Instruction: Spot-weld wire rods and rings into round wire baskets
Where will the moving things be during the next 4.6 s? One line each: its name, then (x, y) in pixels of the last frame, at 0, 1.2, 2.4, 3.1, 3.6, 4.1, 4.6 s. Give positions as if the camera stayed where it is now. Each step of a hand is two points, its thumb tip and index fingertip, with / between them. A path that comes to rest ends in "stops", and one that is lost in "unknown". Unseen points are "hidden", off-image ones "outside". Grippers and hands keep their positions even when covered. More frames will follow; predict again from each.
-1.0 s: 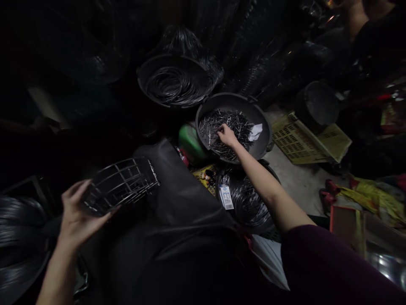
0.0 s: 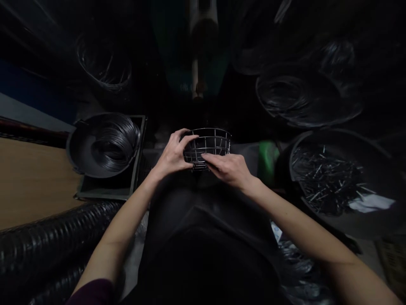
round wire basket: (206, 149) (202, 110) (194, 100) (185, 125) (204, 123) (204, 117) (199, 116)
short bent wire rod: (206, 151) (201, 104) hidden hidden hidden hidden hidden
left hand: (195, 164)/(198, 138) (191, 126)/(190, 97) (187, 110)/(170, 63) (180, 138)/(163, 106) (195, 140)/(194, 117) (195, 129)/(193, 104) (194, 124)/(191, 98)
right hand: (207, 164)/(201, 156) (204, 120)/(198, 115) (229, 93)/(226, 98) (231, 167)/(232, 166) (205, 140)/(199, 129) (206, 125)/(201, 120) (204, 120)/(199, 115)

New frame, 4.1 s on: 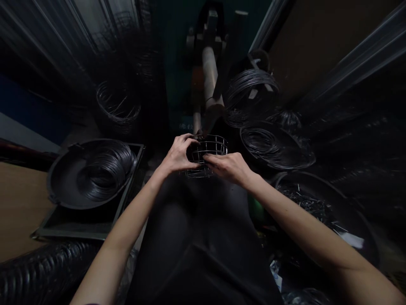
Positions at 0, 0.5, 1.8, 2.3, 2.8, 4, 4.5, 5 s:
round wire basket: (206, 156) (202, 155) hidden hidden (192, 131) (203, 165) (203, 156) (202, 155)
short bent wire rod: hidden hidden hidden hidden (281, 199) (204, 160) (204, 150) (204, 147)
right hand: (208, 163)/(203, 158) (207, 159)/(202, 154) (304, 191)/(300, 188) (291, 201)/(291, 202) (278, 199)/(283, 204) (207, 175)/(201, 163) (208, 164)/(201, 159) (205, 158)/(201, 152)

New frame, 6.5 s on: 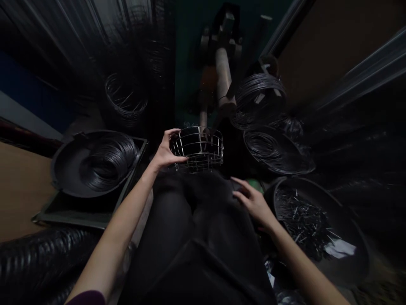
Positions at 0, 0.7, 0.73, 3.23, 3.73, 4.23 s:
round wire basket: (197, 150) (212, 155) (211, 154) (199, 130) (201, 140) (203, 155)
left hand: (189, 159)/(179, 130) (203, 164)/(205, 147) (203, 164)/(205, 147) (183, 154)/(177, 122) unknown
right hand: (232, 192)/(229, 181) (214, 165)/(209, 161) (214, 164)/(209, 160) (280, 208)/(281, 209) (291, 210)/(288, 208) unknown

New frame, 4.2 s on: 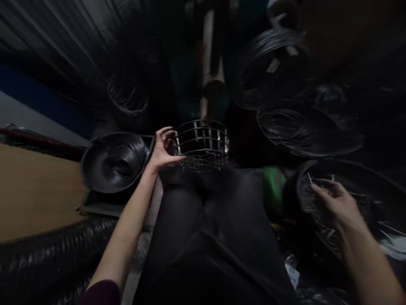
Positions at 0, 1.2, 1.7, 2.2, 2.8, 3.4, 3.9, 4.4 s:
round wire basket: (200, 147) (206, 140) (204, 144) (200, 133) (197, 130) (199, 149) (206, 142) (205, 140)
left hand: (187, 157)/(172, 128) (200, 151)/(200, 130) (200, 147)/(198, 127) (200, 132)/(195, 113) (185, 144)/(171, 125) (193, 159)/(191, 146) (199, 151)/(200, 133) (200, 148)/(199, 128)

